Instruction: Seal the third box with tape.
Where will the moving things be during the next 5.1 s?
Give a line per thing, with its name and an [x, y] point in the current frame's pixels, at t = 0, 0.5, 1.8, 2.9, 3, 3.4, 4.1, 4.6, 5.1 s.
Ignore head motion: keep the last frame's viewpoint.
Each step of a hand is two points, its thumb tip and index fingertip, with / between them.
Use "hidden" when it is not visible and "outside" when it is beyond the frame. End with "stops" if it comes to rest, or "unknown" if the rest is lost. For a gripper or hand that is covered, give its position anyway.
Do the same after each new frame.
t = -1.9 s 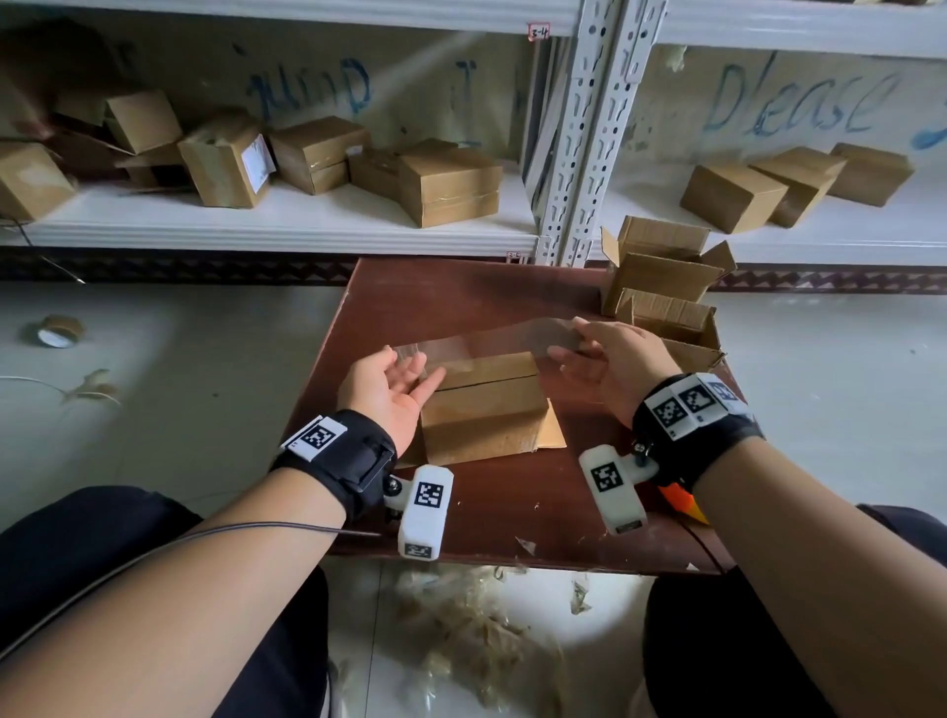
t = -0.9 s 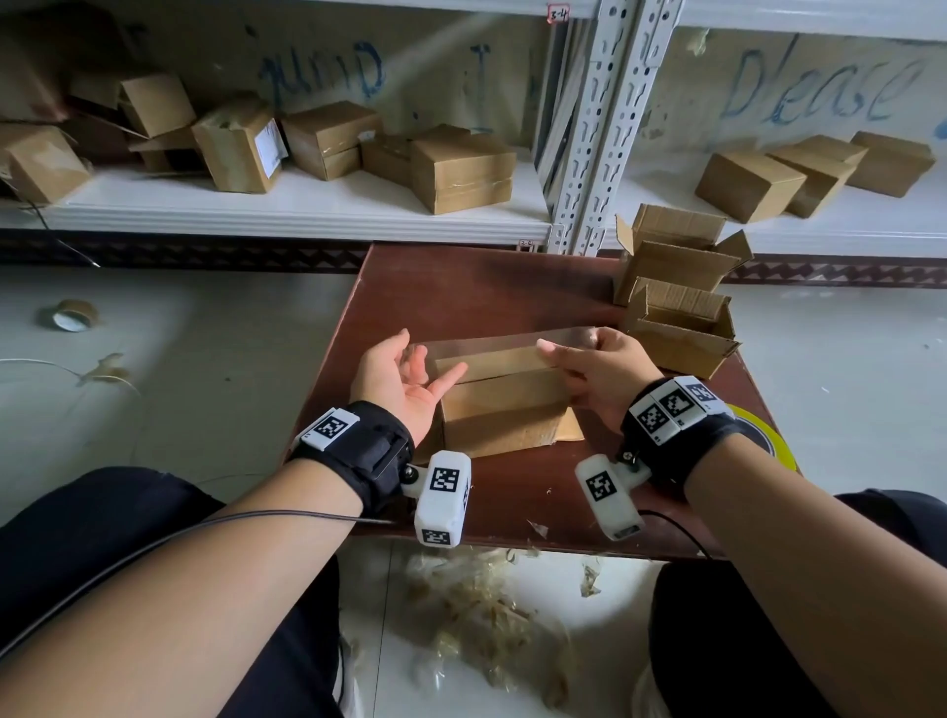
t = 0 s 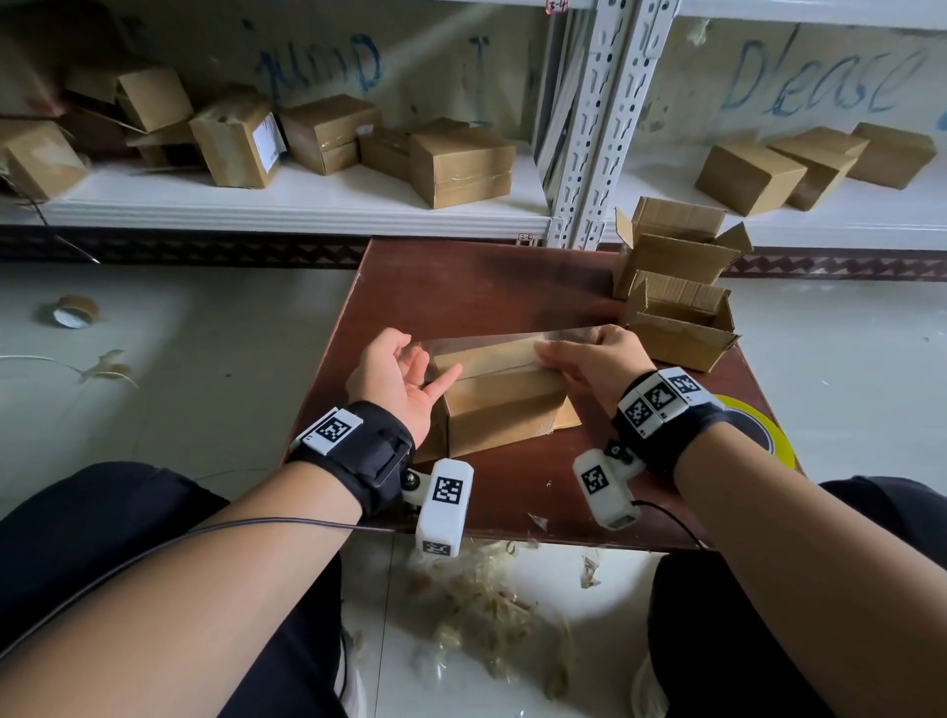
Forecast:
strip of clear tape: [500, 349] [496, 359] [498, 369] [496, 373] [496, 373] [494, 377] [506, 377] stops
left hand: [416, 343]/[410, 348] [430, 362]/[424, 358] [424, 369]/[414, 371] [436, 396]/[424, 409] [425, 404]/[409, 417] [426, 383]/[431, 409] [439, 343]/[426, 399] stops
right hand: [530, 344]/[559, 348] [543, 356]/[552, 356] [538, 345]/[563, 361] [536, 345]/[547, 360] [533, 347]/[547, 361] [546, 333]/[559, 365] [587, 323]/[579, 360] [573, 297]/[584, 336] [585, 344]/[594, 366]

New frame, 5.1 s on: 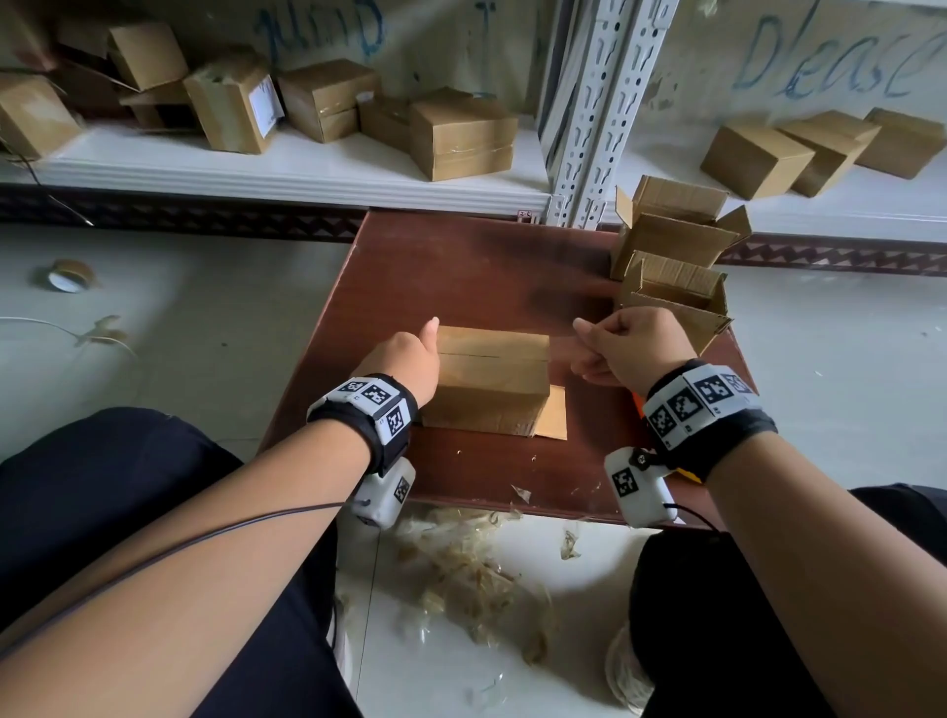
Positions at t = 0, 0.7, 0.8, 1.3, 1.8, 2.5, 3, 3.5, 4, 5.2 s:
small cardboard box: [488, 380] [491, 380] [492, 381] [493, 379] [492, 378] [484, 362] [484, 326] [479, 314] [496, 321] [503, 307]
left hand: [433, 315]/[418, 367] [429, 317]/[420, 373] [430, 317]/[422, 372] [429, 318]/[423, 372] [428, 317]/[422, 368] [420, 301]/[410, 343] [407, 265]/[418, 301] [426, 266]/[428, 286] [454, 289]/[441, 312] [496, 288]/[444, 300]
right hand: [574, 319]/[583, 342] [557, 362]/[556, 368] [555, 360]/[554, 378] [550, 367]/[548, 384] [557, 370]/[557, 366] [559, 351]/[547, 345] [558, 325]/[546, 318] [556, 323]/[536, 317] [578, 332]/[535, 331] [534, 289]/[546, 331]

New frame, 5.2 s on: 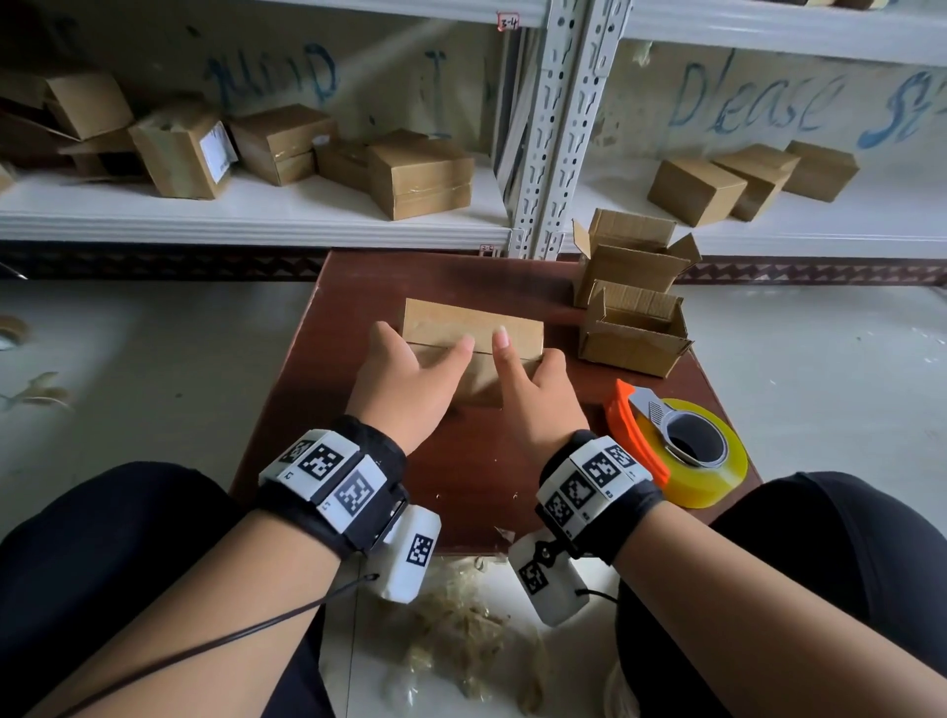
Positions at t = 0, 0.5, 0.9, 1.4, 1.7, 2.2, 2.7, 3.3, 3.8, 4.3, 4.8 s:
small cardboard box: [473, 348] [476, 349] [490, 343] [475, 326] [472, 325] [477, 319] [479, 331] [478, 368] [480, 411] [480, 408] [485, 434]
left hand: [466, 330]/[413, 344] [460, 324]/[408, 345] [445, 301]/[417, 328] [393, 283]/[381, 349] [391, 280]/[382, 349] [403, 277]/[382, 356] [408, 299]/[417, 338] [456, 320]/[421, 358] [479, 373]/[427, 393] [420, 351]/[421, 406] [477, 387]/[462, 350]
right hand: [504, 328]/[518, 368] [518, 315]/[525, 348] [563, 307]/[537, 340] [555, 301]/[521, 337] [557, 304]/[529, 345] [565, 297]/[558, 355] [553, 321]/[526, 335] [516, 323]/[530, 342] [479, 363]/[532, 395] [532, 357]/[531, 376] [483, 395]/[475, 346]

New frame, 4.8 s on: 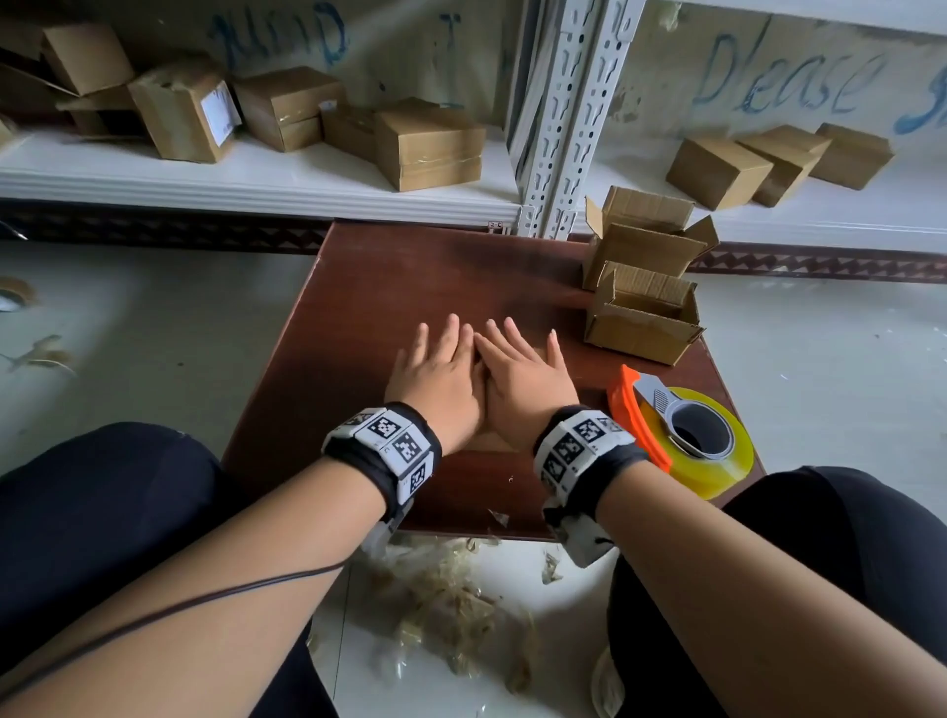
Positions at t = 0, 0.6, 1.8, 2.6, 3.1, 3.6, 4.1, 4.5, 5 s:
small cardboard box: [482, 415] [478, 394] [483, 386] [465, 403] [468, 389] [475, 376] [472, 300] [474, 266] [449, 241]
left hand: [476, 366]/[463, 328] [472, 403]/[449, 334] [466, 356]/[457, 350] [450, 374]/[464, 359] [450, 356]/[419, 324] [464, 335]/[427, 380] [451, 268]/[405, 323] [423, 211]/[415, 259] [353, 162]/[373, 230]
right hand: [482, 374]/[476, 324] [478, 399]/[487, 339] [453, 441]/[488, 343] [440, 430]/[482, 344] [461, 381]/[470, 341] [495, 342]/[515, 358] [532, 266]/[528, 276] [488, 256]/[519, 242] [540, 230]/[529, 219]

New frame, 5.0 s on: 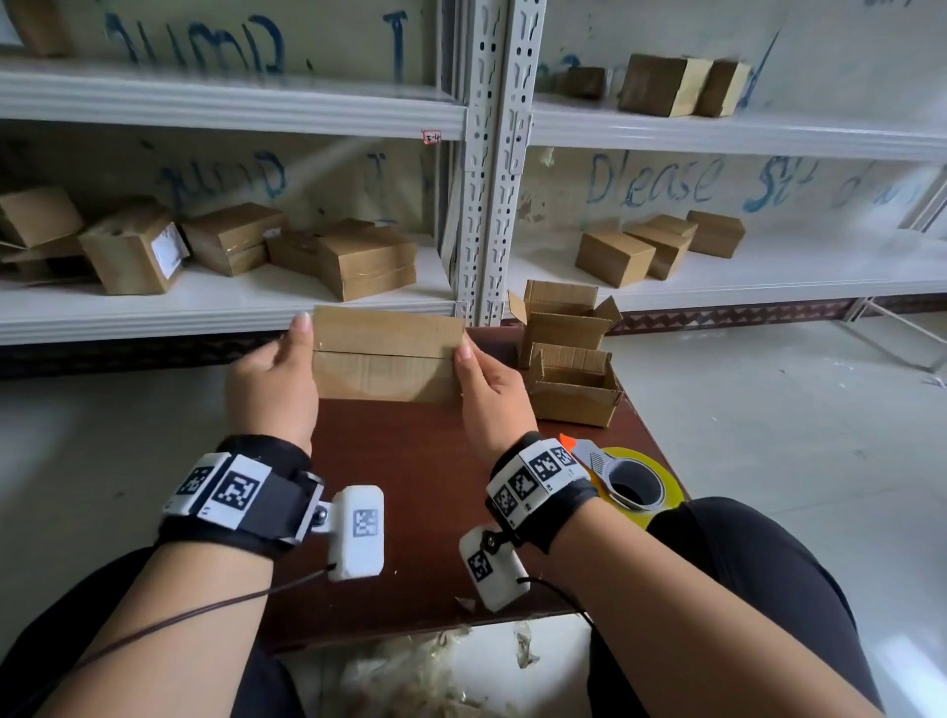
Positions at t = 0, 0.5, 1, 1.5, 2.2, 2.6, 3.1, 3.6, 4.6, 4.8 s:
small cardboard box: [386, 355] [385, 345] [419, 347] [407, 352] [410, 354] [424, 358] [441, 361] [440, 355] [423, 378] [426, 379]
left hand: [297, 306]/[319, 355] [333, 323]/[345, 328] [387, 356]/[361, 327] [365, 341]/[334, 307] [375, 349]/[347, 336] [387, 351]/[379, 355] [407, 363]/[404, 348] [416, 376]/[408, 347] [396, 370]/[344, 353] [379, 366]/[363, 380]
right hand: [460, 339]/[453, 327] [431, 342]/[450, 313] [487, 309]/[474, 348] [471, 332]/[462, 332] [480, 357]/[471, 341] [490, 361]/[480, 381] [484, 361]/[498, 390] [481, 353]/[506, 370] [439, 370]/[473, 388] [465, 362]/[485, 374]

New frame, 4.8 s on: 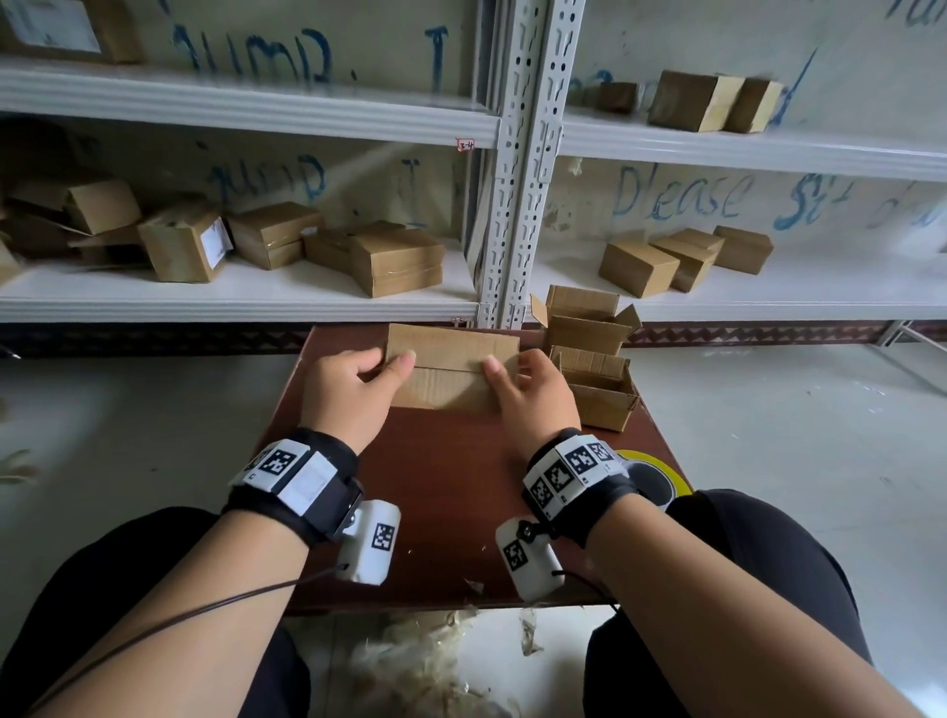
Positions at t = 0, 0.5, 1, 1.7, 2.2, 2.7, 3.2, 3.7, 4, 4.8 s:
small cardboard box: [450, 367] [454, 378] [432, 364] [424, 404] [452, 392] [459, 418] [466, 444] [448, 457] [462, 411] [437, 380]
left hand: [407, 352]/[391, 364] [424, 363]/[405, 377] [360, 320]/[355, 374] [379, 348]/[360, 395] [406, 341]/[409, 352] [477, 397]/[449, 336] [465, 399]/[455, 352] [433, 378]/[432, 360] [423, 366]/[410, 335] [373, 358]/[370, 354]
right hand: [487, 352]/[505, 367] [468, 372]/[503, 383] [493, 363]/[481, 377] [456, 385]/[459, 370] [521, 352]/[507, 356] [525, 344]/[477, 386] [521, 380]/[477, 411] [515, 356]/[512, 406] [497, 374]/[532, 395] [493, 368]/[486, 386]

